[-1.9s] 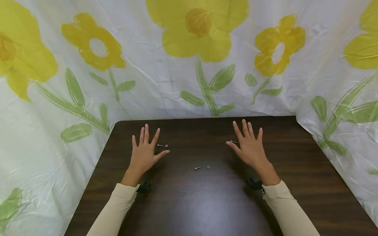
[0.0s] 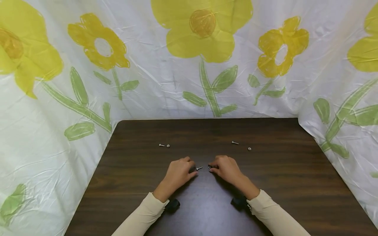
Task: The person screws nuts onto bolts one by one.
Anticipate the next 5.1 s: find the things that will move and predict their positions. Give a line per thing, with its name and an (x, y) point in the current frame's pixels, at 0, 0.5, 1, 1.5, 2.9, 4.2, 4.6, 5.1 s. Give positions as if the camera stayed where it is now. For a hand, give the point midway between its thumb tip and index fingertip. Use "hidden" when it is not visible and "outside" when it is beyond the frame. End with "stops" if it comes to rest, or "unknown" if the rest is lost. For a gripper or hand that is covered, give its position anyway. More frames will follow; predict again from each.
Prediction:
small silver bolt: (199, 168) (199, 168) (199, 168) (199, 168) (200, 158) (203, 143) stops
small silver hex nut: (210, 167) (209, 167) (210, 167) (210, 166) (212, 156) (206, 143) stops
left hand: (194, 170) (195, 170) (195, 170) (195, 170) (197, 159) (198, 144) stops
right hand: (206, 169) (206, 169) (206, 169) (207, 166) (210, 156) (205, 144) stops

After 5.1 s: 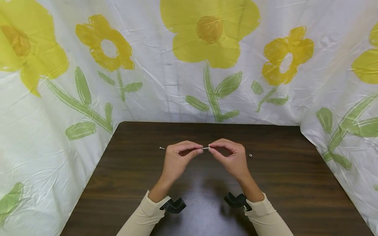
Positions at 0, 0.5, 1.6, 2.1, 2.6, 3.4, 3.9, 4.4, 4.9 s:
right hand: (208, 149) (206, 149) (204, 152) (203, 153) (209, 156) (206, 155) (207, 156) (207, 153) (207, 157)

